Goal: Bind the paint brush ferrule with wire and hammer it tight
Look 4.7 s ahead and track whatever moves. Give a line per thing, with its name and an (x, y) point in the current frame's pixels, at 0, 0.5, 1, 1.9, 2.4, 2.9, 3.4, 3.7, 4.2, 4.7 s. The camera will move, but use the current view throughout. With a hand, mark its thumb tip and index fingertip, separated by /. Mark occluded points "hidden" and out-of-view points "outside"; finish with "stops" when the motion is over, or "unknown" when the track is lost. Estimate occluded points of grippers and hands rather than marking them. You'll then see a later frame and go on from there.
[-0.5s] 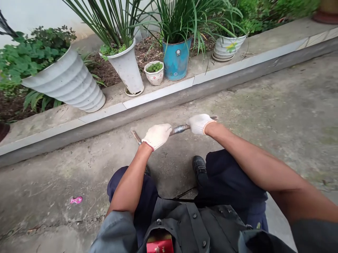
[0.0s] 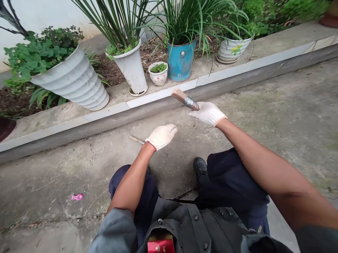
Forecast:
paint brush with wire-wrapped ferrule: (192, 104) (184, 137) (187, 121) (189, 113) (183, 127) (185, 121) (178, 120) (177, 111) (178, 135) (178, 108)
slim wooden paint brush: (139, 141) (135, 141) (134, 150) (133, 158) (144, 159) stops
thin metal wire: (180, 117) (176, 134) (175, 126) (177, 122) (171, 132) (173, 126) (171, 125) (170, 120) (169, 133) (169, 120)
left hand: (176, 129)/(174, 134) (170, 128)/(171, 131) (172, 130)/(171, 135) (175, 132)/(174, 138) (170, 129)/(170, 134) (171, 132)/(169, 139) (170, 127)/(167, 134) (170, 129)/(168, 137) (166, 129)/(164, 136) (169, 133)/(167, 139)
right hand: (190, 113)/(192, 114) (193, 146)/(190, 145) (194, 127)/(194, 125) (194, 118)/(194, 117) (186, 140)/(182, 137) (193, 123)/(192, 122) (178, 130)/(181, 128) (181, 117)/(181, 116) (188, 140)/(186, 138) (182, 114)/(182, 113)

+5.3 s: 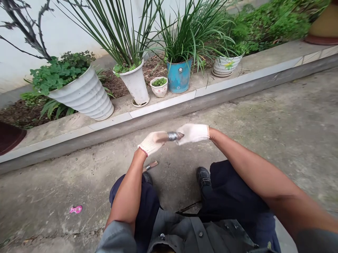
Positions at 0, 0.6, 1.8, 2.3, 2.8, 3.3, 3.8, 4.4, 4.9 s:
paint brush with wire-wrapped ferrule: (175, 136) (182, 139) (182, 140) (177, 117) (182, 140) (175, 129) (183, 137) (177, 121) (181, 140)
slim wooden paint brush: (148, 167) (149, 168) (151, 169) (153, 167) (153, 171) (154, 170) (154, 169) (156, 172) (156, 173)
thin metal wire: (167, 143) (171, 142) (171, 142) (170, 126) (173, 142) (170, 135) (172, 141) (170, 129) (172, 140)
right hand: (180, 144)/(181, 142) (191, 140)/(188, 139) (191, 141)/(188, 140) (176, 127)/(178, 126) (192, 141)/(189, 140) (178, 137)/(180, 135) (191, 135)/(190, 135) (183, 126)/(182, 125) (191, 138)/(189, 138)

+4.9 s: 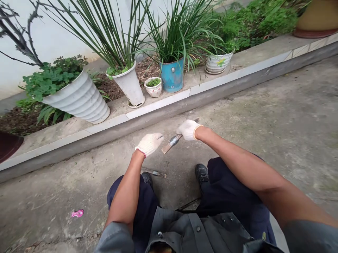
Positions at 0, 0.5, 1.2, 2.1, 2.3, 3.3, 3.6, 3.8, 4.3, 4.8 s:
paint brush with wire-wrapped ferrule: (177, 138) (175, 121) (172, 128) (176, 136) (173, 122) (174, 122) (175, 124) (176, 126) (178, 136) (178, 131)
thin metal wire: (167, 139) (167, 131) (165, 135) (169, 136) (166, 130) (166, 130) (167, 132) (167, 135) stops
left hand: (163, 138)/(162, 143) (166, 140)/(164, 148) (165, 136)/(165, 142) (166, 137)/(167, 142) (166, 137)/(165, 146) (165, 134)/(166, 142) (168, 140)/(167, 146) (168, 142)/(166, 149) (167, 138)/(165, 144) (167, 142)/(165, 149)
right hand: (186, 136)/(184, 137) (183, 123)/(181, 123) (178, 133)/(179, 132) (185, 137)/(184, 137) (177, 130)/(178, 129) (179, 130)/(179, 129) (185, 126)/(182, 125) (185, 125)/(184, 126) (186, 140)/(186, 139) (188, 131)/(185, 131)

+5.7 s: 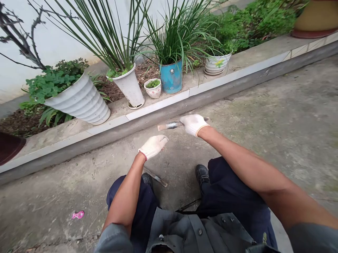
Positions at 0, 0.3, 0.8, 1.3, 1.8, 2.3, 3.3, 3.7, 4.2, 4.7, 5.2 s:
paint brush with wire-wrapped ferrule: (177, 124) (178, 142) (175, 122) (177, 137) (177, 122) (178, 143) (179, 144) (173, 123) (175, 125) (177, 139) (174, 140)
thin metal wire: (166, 133) (170, 143) (166, 131) (169, 139) (167, 131) (169, 143) (169, 143) (165, 129) (166, 133) (169, 142) (166, 142)
right hand: (186, 126)/(184, 126) (189, 140)/(187, 141) (184, 125)/(183, 124) (185, 140)/(185, 139) (187, 124)/(185, 123) (189, 141)/(186, 143) (192, 142)/(189, 143) (179, 131)/(182, 129) (185, 128)/(183, 126) (186, 137)/(184, 137) (185, 138)/(182, 139)

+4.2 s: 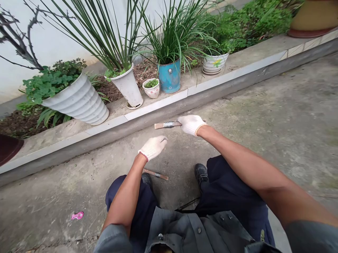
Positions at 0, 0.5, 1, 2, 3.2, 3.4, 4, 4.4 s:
paint brush with wire-wrapped ferrule: (173, 124) (175, 138) (172, 139) (176, 142) (175, 140) (175, 141) (177, 135) (174, 118)
slim wooden paint brush: (156, 174) (156, 175) (156, 175) (156, 173) (156, 173) (156, 173) (154, 172) (155, 168)
thin metal wire: (165, 133) (167, 141) (165, 141) (169, 143) (169, 141) (169, 142) (168, 135) (166, 128)
left hand: (166, 141)/(166, 146) (166, 143)/(165, 148) (162, 138)/(162, 142) (166, 138)/(166, 142) (166, 137)/(165, 141) (166, 137)/(165, 141) (165, 135)/(166, 138) (166, 135)/(169, 138)
right hand: (183, 127)/(181, 125) (185, 136)/(182, 136) (183, 137)/(180, 138) (183, 145)/(182, 144) (184, 141)/(182, 141) (183, 142)/(182, 141) (181, 140)/(183, 139) (180, 123)/(182, 122)

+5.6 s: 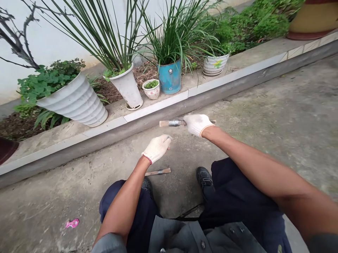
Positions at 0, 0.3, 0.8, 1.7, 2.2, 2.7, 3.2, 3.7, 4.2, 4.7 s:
paint brush with wire-wrapped ferrule: (179, 123) (180, 141) (177, 121) (177, 118) (180, 139) (176, 123) (181, 144) (177, 122) (180, 144) (177, 122)
slim wooden paint brush: (158, 172) (158, 173) (158, 173) (159, 175) (159, 176) (159, 178) (158, 179) (158, 180) (158, 182) (158, 183)
thin metal wire: (170, 131) (171, 141) (168, 129) (167, 126) (170, 142) (166, 130) (172, 145) (167, 129) (172, 144) (168, 129)
right hand: (188, 126)/(187, 125) (192, 139)/(189, 140) (183, 127)/(184, 126) (180, 127)/(183, 126) (192, 139)/(188, 139) (181, 130)/(182, 130) (194, 142)/(190, 143) (185, 129)/(184, 128) (194, 143)/(190, 145) (184, 131)/(184, 130)

